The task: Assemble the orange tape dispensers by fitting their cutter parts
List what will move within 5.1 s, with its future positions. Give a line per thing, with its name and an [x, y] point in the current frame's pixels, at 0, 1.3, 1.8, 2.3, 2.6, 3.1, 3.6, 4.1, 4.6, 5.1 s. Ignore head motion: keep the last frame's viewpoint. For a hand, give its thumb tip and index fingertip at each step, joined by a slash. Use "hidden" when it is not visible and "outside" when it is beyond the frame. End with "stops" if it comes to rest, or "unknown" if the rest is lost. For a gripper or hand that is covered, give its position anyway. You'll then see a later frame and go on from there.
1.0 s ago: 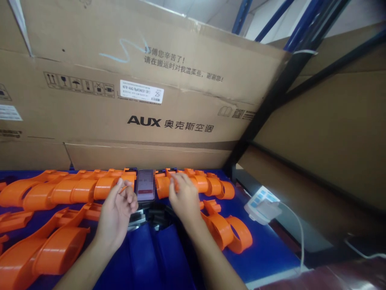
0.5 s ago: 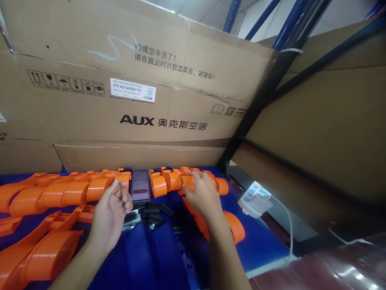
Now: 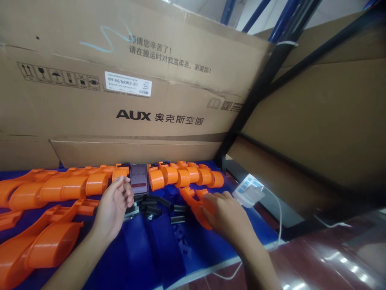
orange tape dispenser: [200, 209] [104, 200] [101, 201] [115, 207] [123, 210] [131, 213] [136, 216] [137, 214] [137, 211] [128, 213]
metal cutter blade: hidden hidden hidden [145, 178] [157, 174] [161, 170] [161, 172] [159, 173] [150, 171] [141, 171]
left hand: [124, 177]/[128, 179] [113, 171]/[119, 176] [110, 170]/[119, 183] unknown
right hand: [205, 205]/[204, 201] [146, 174]/[141, 180] [140, 199]/[139, 199] [153, 176]/[152, 178] [163, 170]/[164, 171] [167, 169]/[167, 167] [166, 170]/[167, 170] [166, 171]/[167, 172] [159, 179]/[158, 170] [163, 176]/[157, 184]

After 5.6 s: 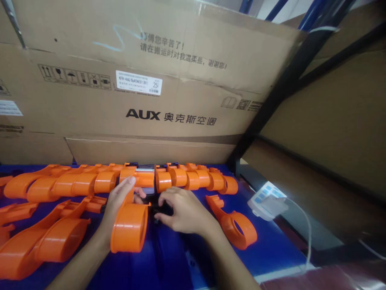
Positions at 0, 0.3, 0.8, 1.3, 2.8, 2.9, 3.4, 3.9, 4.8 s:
orange tape dispenser: [130, 217] [129, 217] [148, 226] [150, 232] [143, 233] [143, 232] [146, 228] stops
metal cutter blade: [145, 170] [144, 170] [150, 176] [154, 179] [150, 180] [150, 179] [148, 177] stops
black roller: hidden [160, 212] [164, 183] [157, 185] [150, 185] [150, 185] [148, 183] stops
left hand: [134, 177]/[141, 193] [135, 177]/[140, 192] [150, 189]/[146, 179] [154, 193]/[151, 181] [153, 193]/[149, 190] [152, 193]/[149, 190] [152, 191]/[150, 186] [152, 190]/[149, 188] [150, 188]/[149, 186]
right hand: [160, 215]/[162, 207] [159, 216]/[159, 209] [166, 188]/[164, 179] [164, 190]/[161, 180] [186, 198]/[192, 202] [186, 195]/[191, 201] [170, 185]/[167, 181] [174, 176]/[176, 175] [165, 187]/[162, 181]

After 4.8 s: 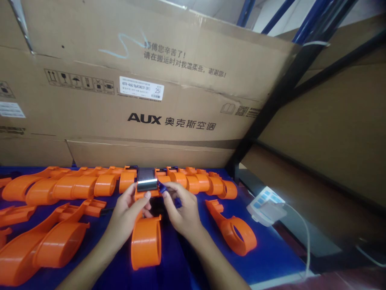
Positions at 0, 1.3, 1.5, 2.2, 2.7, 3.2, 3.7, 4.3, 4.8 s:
orange tape dispenser: [146, 232] [141, 244] [146, 249] [136, 242] [136, 246] [141, 242] [161, 215] [159, 211] [141, 196]
black roller: [147, 187] [153, 191] [156, 196] hidden hidden hidden hidden hidden hidden
small blue side cap: [162, 188] [164, 196] [166, 200] [139, 193] [132, 193] [136, 194] [142, 197] [144, 197] hidden
blue plastic cover flap: hidden hidden hidden hidden hidden [162, 211] [163, 191] [164, 193] [158, 202]
left hand: [151, 192]/[149, 191] [157, 197]/[154, 180] [162, 211]/[163, 188] [138, 186]/[155, 190] [132, 185]/[152, 190] [139, 191]/[153, 184] [142, 195]/[144, 180] [145, 197]/[146, 180] [138, 197]/[135, 176]
right hand: [166, 191]/[163, 186] [174, 187]/[167, 181] [170, 190]/[161, 184] [170, 192]/[173, 202] [178, 214]/[173, 216] [162, 197]/[161, 190] [168, 195]/[162, 184] [165, 197]/[160, 184] [151, 217]/[158, 182]

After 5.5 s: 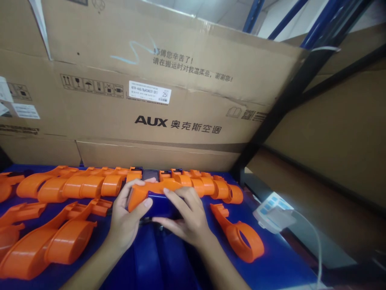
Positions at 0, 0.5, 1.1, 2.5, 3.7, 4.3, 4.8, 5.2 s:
orange tape dispenser: [154, 193] [147, 196] [159, 210] [225, 221] [225, 231] stops
orange tape dispenser: [242, 238] [242, 238] [242, 238] hidden [264, 233] [137, 198] [128, 203] [130, 206]
blue plastic cover flap: [162, 206] [161, 203] [154, 185] hidden hidden hidden hidden hidden
left hand: [151, 196]/[141, 182] [143, 193]/[143, 179] [136, 182]/[143, 182] [139, 186]/[147, 186] [154, 192]/[160, 194] [132, 178]/[141, 173] [123, 179]/[132, 179] [128, 179]/[131, 180]
right hand: [157, 219]/[166, 188] [158, 219]/[169, 183] [182, 211]/[172, 179] [224, 215]/[235, 208] [275, 234]/[262, 222] [163, 195]/[156, 192] [148, 215]/[148, 214] [154, 206]/[152, 208]

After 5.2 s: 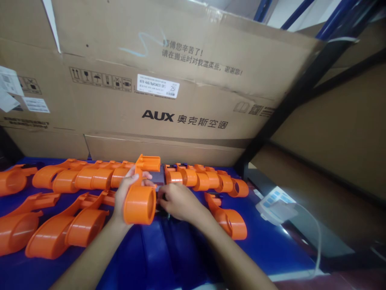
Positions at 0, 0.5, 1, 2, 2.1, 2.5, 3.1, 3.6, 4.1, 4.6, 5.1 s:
orange tape dispenser: [141, 197] [149, 204] [156, 211] [160, 211] [159, 210] [163, 215] [160, 211] [159, 211] [161, 215] [167, 222] [168, 224]
metal cutter blade: hidden [175, 173] [180, 171] [176, 171] [175, 170] [167, 173] [161, 170] [161, 170] [165, 172] [169, 177] [168, 178]
black roller: hidden hidden hidden hidden hidden hidden hidden hidden [181, 184] [175, 182] [171, 183]
left hand: [139, 171]/[141, 173] [151, 174]/[147, 171] [157, 176]/[156, 176] [158, 178]/[155, 174] [158, 178]/[155, 173] [163, 182]/[158, 174] [160, 180]/[153, 173] [161, 180]/[154, 174] [164, 183]/[157, 175] [170, 190]/[163, 177] [171, 192]/[164, 179]
right hand: [162, 198]/[161, 200] [183, 175]/[183, 174] [187, 171]/[188, 168] [184, 174]/[184, 172] [184, 175]/[182, 171] [178, 180]/[175, 174] [184, 200]/[185, 202] [183, 198]/[185, 197] [182, 187]/[182, 186] [182, 188]/[177, 179] [178, 189]/[173, 181]

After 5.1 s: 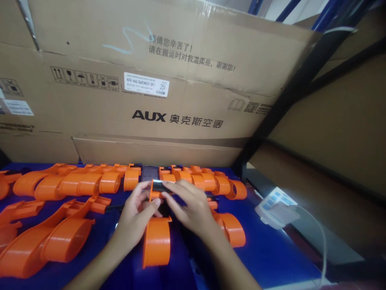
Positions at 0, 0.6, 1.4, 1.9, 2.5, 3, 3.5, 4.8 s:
orange tape dispenser: [157, 232] [148, 224] [150, 225] [150, 226] [151, 226] [152, 229] [148, 241] [140, 233]
metal cutter blade: [158, 181] [150, 174] [151, 177] [149, 178] [149, 177] [149, 179] hidden hidden
black roller: [160, 187] [150, 180] [151, 182] [149, 183] [149, 183] [149, 185] [156, 188] hidden
small blue side cap: hidden hidden [172, 180] [165, 183] [163, 188] [162, 190] [166, 192] [137, 182]
left hand: [160, 196]/[154, 182] [153, 190]/[148, 186] [154, 188]/[151, 184] [153, 188]/[149, 183] [154, 187]/[150, 183] [155, 189]/[151, 184] [160, 193]/[156, 179] [138, 180]/[155, 181]
right hand: [168, 194]/[163, 184] [170, 218]/[180, 217] [174, 182]/[177, 183] [166, 190]/[166, 189] [167, 193]/[164, 190] [167, 196]/[163, 195] [172, 186]/[166, 175] [182, 228]/[174, 216]

